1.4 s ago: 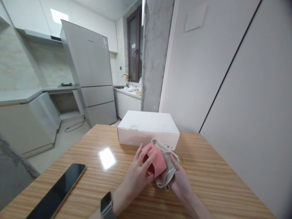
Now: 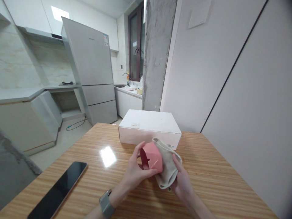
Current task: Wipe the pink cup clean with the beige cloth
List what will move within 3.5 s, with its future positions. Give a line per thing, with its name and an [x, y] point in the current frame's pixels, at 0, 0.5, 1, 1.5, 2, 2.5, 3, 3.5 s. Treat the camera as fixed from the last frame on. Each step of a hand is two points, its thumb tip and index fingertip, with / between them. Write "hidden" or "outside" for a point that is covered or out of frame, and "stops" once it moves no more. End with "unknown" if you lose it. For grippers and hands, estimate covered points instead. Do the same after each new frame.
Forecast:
pink ashtray-shaped cup: [151, 158] [154, 165] [155, 165] [153, 164] [155, 166] [156, 167] [153, 165] [150, 160]
left hand: [156, 170]/[145, 143] [147, 157]/[153, 153] [158, 170]/[149, 149] [151, 157]/[150, 152] [151, 158]/[159, 161] [160, 173]/[151, 152] [156, 163]/[148, 152] [152, 158]/[146, 148]
right hand: [171, 153]/[162, 153] [164, 165]/[160, 156] [165, 155]/[155, 157] [166, 161]/[156, 159] [166, 155]/[159, 150] [167, 154]/[155, 153] [166, 161]/[155, 158] unknown

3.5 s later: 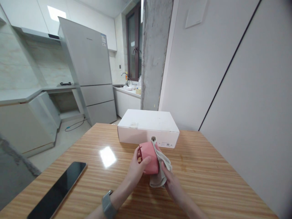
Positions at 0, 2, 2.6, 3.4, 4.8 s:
pink ashtray-shaped cup: [149, 158] [193, 163] [199, 166] [196, 165] [196, 165]
beige cloth: hidden [220, 214] [221, 215] [226, 218] [226, 218]
left hand: [150, 156]/[145, 147] [209, 175]/[191, 147] [213, 169]/[197, 150] [147, 196]/[144, 211] [147, 201]/[146, 215]

